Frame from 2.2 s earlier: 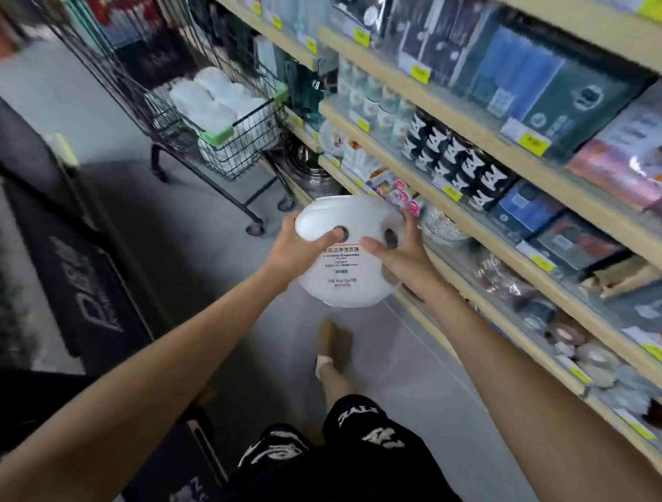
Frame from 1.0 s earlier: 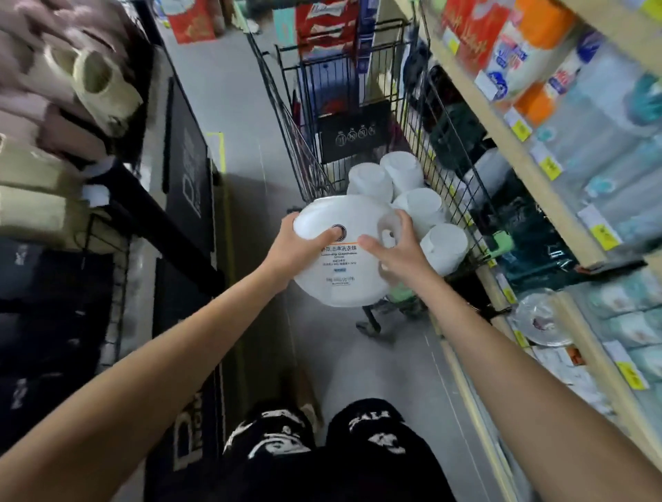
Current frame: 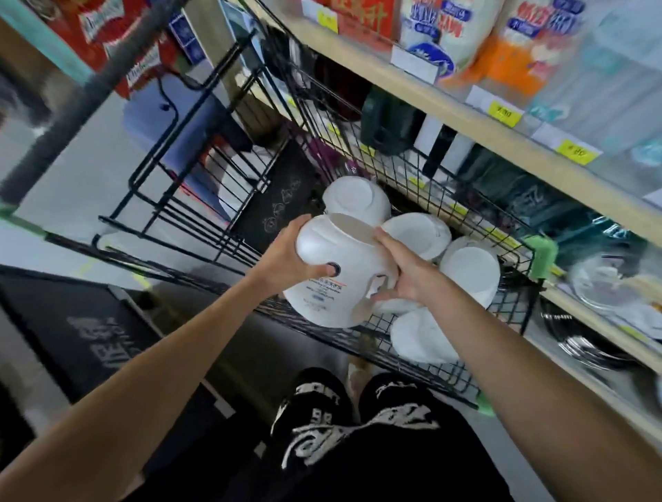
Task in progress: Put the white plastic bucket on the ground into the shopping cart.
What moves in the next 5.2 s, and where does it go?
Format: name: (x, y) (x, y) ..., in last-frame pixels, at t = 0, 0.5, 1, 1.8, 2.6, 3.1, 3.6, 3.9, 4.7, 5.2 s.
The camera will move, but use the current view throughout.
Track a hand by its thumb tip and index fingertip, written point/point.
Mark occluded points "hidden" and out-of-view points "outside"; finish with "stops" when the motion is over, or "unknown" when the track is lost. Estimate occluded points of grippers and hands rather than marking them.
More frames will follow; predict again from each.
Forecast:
white plastic bucket: (339, 269) (311, 264) (300, 265) (307, 279) (308, 317) hidden hidden hidden hidden hidden
left hand: (339, 271)/(313, 219) (312, 236)/(305, 229) (305, 259)/(304, 245) (304, 277)/(301, 260) (477, 319)/(488, 301) outside outside unknown
right hand: (369, 228)/(364, 245) (339, 248)/(346, 268) (319, 274)/(334, 275) (318, 287)/(335, 283) (497, 383)/(509, 378) outside outside unknown

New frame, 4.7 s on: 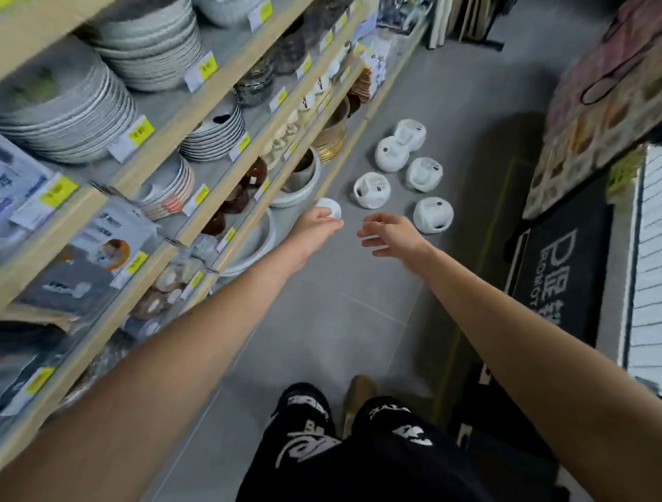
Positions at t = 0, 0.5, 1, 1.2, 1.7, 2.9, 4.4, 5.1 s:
white plastic bucket: (329, 208) (329, 208) (329, 208) (329, 208) (327, 215) (354, 186) (266, 294) outside
left hand: (344, 220)/(335, 211) (348, 152)/(346, 148) (347, 170)/(335, 165) (340, 184)/(329, 179) (334, 204)/(321, 195) (358, 153)/(349, 151) (290, 302)/(215, 326) outside
right hand: (365, 225)/(360, 223) (365, 154)/(362, 155) (354, 161)/(354, 163) (351, 180)/(353, 183) (337, 203)/(343, 209) (371, 164)/(363, 179) (261, 262)/(247, 250) outside

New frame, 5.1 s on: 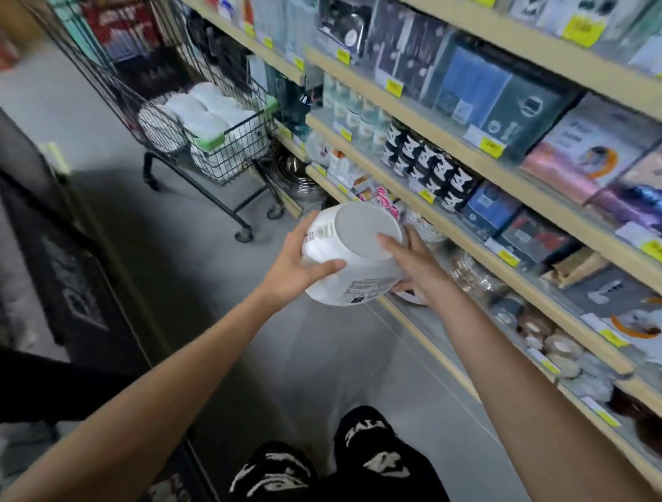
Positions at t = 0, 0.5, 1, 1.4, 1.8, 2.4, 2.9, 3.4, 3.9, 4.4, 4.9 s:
white plastic bucket: (354, 254) (259, 156) (190, 105) (159, 82) (188, 83) (208, 89) (210, 86) (201, 85) (201, 85) (201, 85) hidden
left hand: (350, 261)/(323, 212) (246, 140)/(225, 108) (168, 71)/(143, 59) (120, 33)/(113, 28) (152, 47)/(152, 31) (175, 54)/(186, 42) (173, 51)/(182, 38) (174, 37)/(185, 34) (191, 37)/(212, 36) (202, 113)/(230, 112) (300, 222)/(332, 225)
right hand: (378, 233)/(389, 223) (265, 123)/(275, 123) (184, 61)/(197, 67) (147, 39)/(164, 46) (168, 41)/(193, 49) (189, 49)/(215, 59) (185, 39)/(212, 57) (183, 47)/(197, 55) (193, 56)/(209, 60) (211, 131)/(228, 140) (292, 257)/(310, 267)

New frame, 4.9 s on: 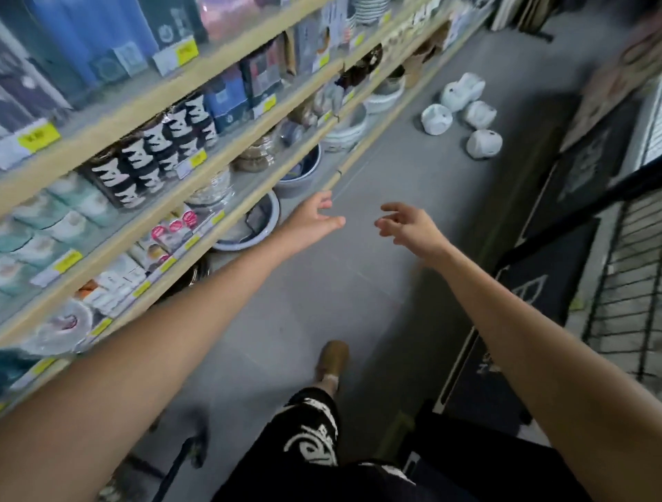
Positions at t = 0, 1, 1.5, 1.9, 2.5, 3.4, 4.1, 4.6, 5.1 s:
white plastic bucket: (437, 119) (437, 119) (437, 119) (437, 119) (437, 119) (437, 120) (461, 84) (495, 11) outside
left hand: (344, 216)/(331, 192) (511, 37)/(502, 33) (504, 7)/(494, 5) outside (494, 16)/(482, 21) (438, 112)/(420, 114) (461, 73)/(442, 76) outside/(467, 6) outside
right hand: (380, 223)/(380, 210) (525, 51)/(524, 53) (521, 16)/(519, 19) outside/(514, 2) (507, 17)/(505, 23) (441, 111)/(443, 113) (465, 77)/(467, 78) (498, 2)/(496, 0) outside

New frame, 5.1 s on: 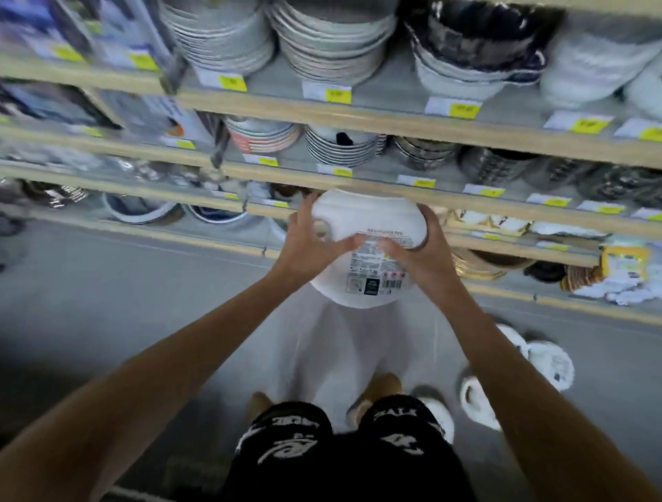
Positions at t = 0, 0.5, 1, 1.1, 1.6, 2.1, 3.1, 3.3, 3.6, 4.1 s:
white plastic bucket: (365, 248) (24, 215) outside outside outside outside outside outside outside outside
left hand: (365, 238)/(319, 195) outside outside outside outside outside outside outside outside outside
right hand: (378, 243)/(406, 208) (38, 207)/(78, 136) outside outside outside outside outside outside outside outside

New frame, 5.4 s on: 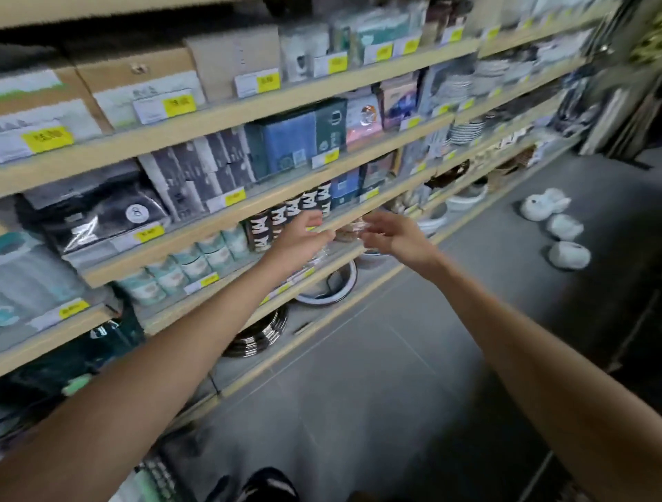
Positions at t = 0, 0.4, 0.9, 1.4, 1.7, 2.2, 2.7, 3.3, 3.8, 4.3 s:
white plastic bucket: (569, 256) (569, 256) (569, 256) (569, 256) (569, 256) (569, 256) (569, 256) (572, 256) (561, 267) (575, 245)
left hand: (334, 227)/(324, 209) (445, 191)/(434, 179) (552, 140)/(546, 135) (630, 132)/(624, 132) outside/(654, 124) outside/(659, 139) (640, 171)/(634, 173) (592, 238)/(581, 237) (573, 249)/(569, 247) (586, 226)/(578, 224)
right hand: (364, 238)/(363, 221) (470, 209)/(466, 198) (570, 158)/(568, 156) (647, 152)/(645, 153) outside outside (653, 176)/(655, 182) (586, 244)/(592, 255) (575, 256)/(586, 263) (591, 231)/(599, 236)

